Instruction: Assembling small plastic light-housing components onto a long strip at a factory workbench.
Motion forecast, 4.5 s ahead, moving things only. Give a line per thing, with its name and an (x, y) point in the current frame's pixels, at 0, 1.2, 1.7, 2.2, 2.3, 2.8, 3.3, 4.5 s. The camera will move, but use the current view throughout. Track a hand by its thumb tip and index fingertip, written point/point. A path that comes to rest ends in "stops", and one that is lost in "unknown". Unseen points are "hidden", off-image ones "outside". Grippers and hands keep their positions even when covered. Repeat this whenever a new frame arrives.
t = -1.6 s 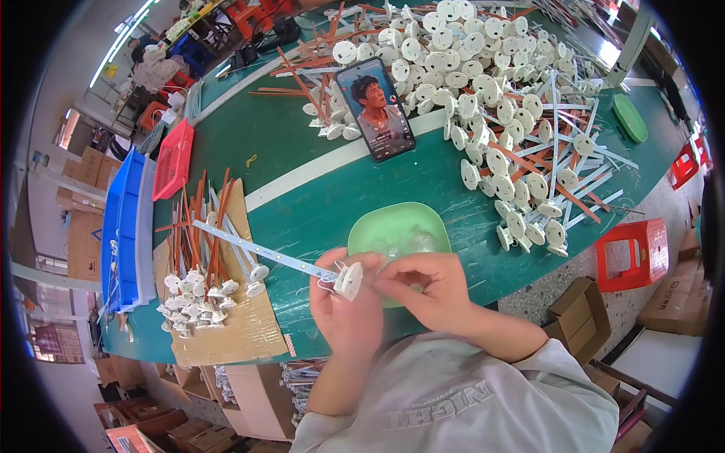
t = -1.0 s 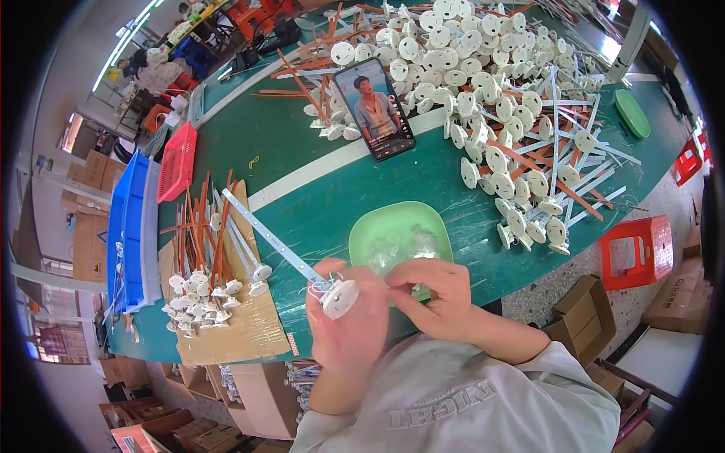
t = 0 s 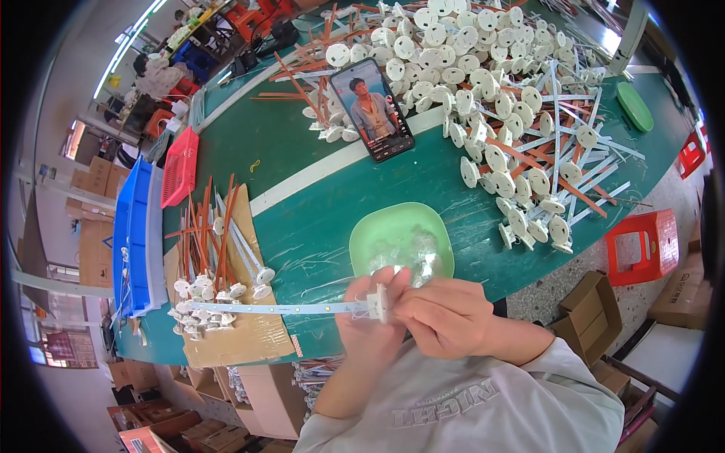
LED strip with round white base: (289, 308) (288, 306) (294, 330) (304, 364) (296, 372) (332, 403) (188, 254) (203, 237)
left hand: (388, 337)/(358, 276) (397, 352)/(381, 299) (404, 378)/(396, 328) (384, 360)/(377, 320) (380, 371)/(371, 328) (458, 398)/(447, 361) (269, 305)/(255, 301) (288, 297)/(283, 289)
right hand: (404, 307)/(401, 304) (404, 320)/(398, 320) (406, 340)/(406, 340) (436, 328)/(426, 334) (442, 317)/(430, 330) (392, 367)/(390, 361) (467, 336)/(466, 330) (577, 204)/(585, 186)

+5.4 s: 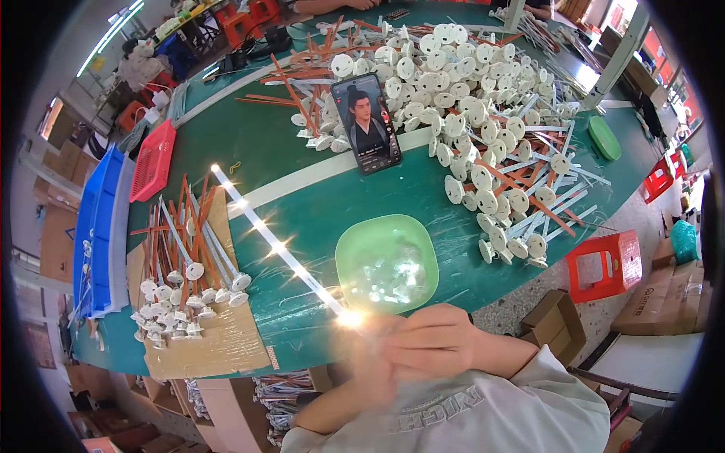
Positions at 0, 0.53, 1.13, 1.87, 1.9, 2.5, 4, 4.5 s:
LED strip with round white base: (283, 254) (287, 251) (243, 314) (244, 312) (244, 311) (260, 288) (288, 336) (269, 332)
small clear plastic tab: hidden hidden hidden (368, 269) (373, 269) (371, 298) hidden hidden
left hand: (377, 362)/(389, 317) (359, 346)/(374, 312) (335, 333)/(329, 304) (339, 332)/(331, 303) (338, 332)/(331, 303) (325, 383)/(344, 313) (356, 343)/(357, 315) (340, 366)/(376, 320)
right hand: (398, 343)/(392, 346) (390, 353)/(378, 346) (392, 288)/(383, 275) (393, 281)/(385, 274) (395, 280)/(387, 274) (381, 307)/(377, 300) (394, 334)/(385, 331) (382, 343)/(380, 338)

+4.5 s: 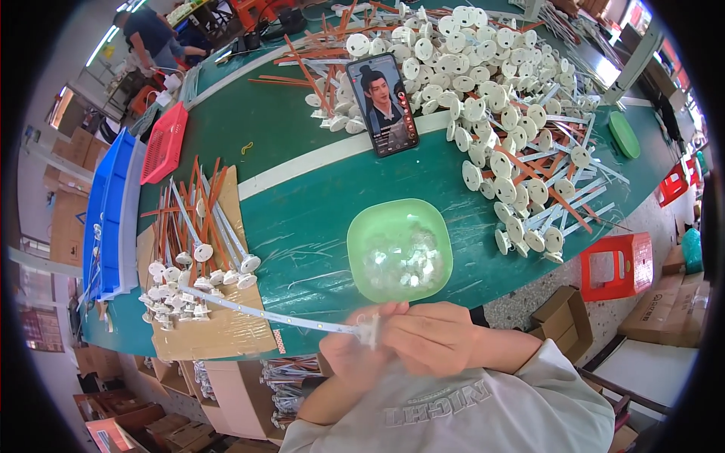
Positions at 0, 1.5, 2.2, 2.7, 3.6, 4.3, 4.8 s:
LED strip with round white base: (275, 317) (229, 238) hidden hidden hidden hidden hidden
left hand: (347, 354)/(386, 307) (218, 276)/(203, 273) (488, 412)/(513, 395) (486, 416)/(513, 397) (489, 421)/(511, 406) (390, 322)/(391, 320) (401, 321)/(393, 328)
right hand: (392, 332)/(389, 327) (424, 305)/(424, 299) (352, 356)/(333, 351) (355, 373)/(333, 352) (374, 352)/(345, 341) (595, 222)/(597, 221) (591, 163)/(599, 155)

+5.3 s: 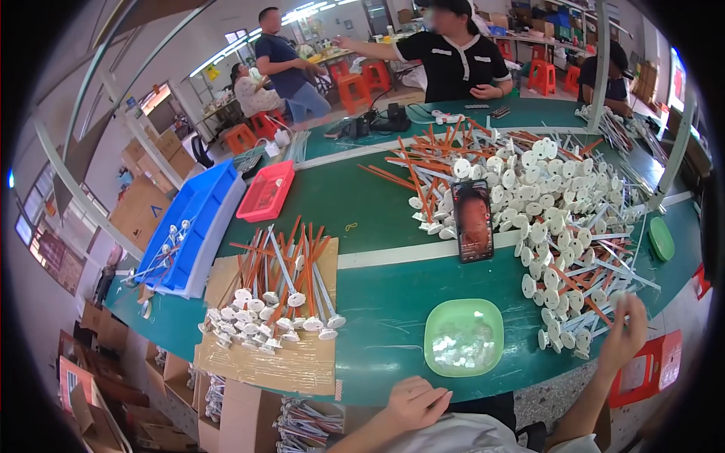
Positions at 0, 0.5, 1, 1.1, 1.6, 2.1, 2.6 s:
LED strip with round white base: (617, 299) (390, 318) (363, 326) (362, 323) (366, 342) (321, 356) (360, 346)
left hand: (448, 391)/(446, 389) (444, 403)/(466, 379) (436, 411)/(441, 395) (428, 416)/(439, 397) (423, 406)/(431, 375) (417, 389)/(422, 365) (420, 369)/(420, 330)
right hand: (620, 306)/(625, 299) (451, 410)/(448, 406) (456, 407)/(441, 410) (451, 410)/(434, 413) (453, 399)/(443, 399) (458, 356)/(452, 348) (462, 340)/(461, 337)

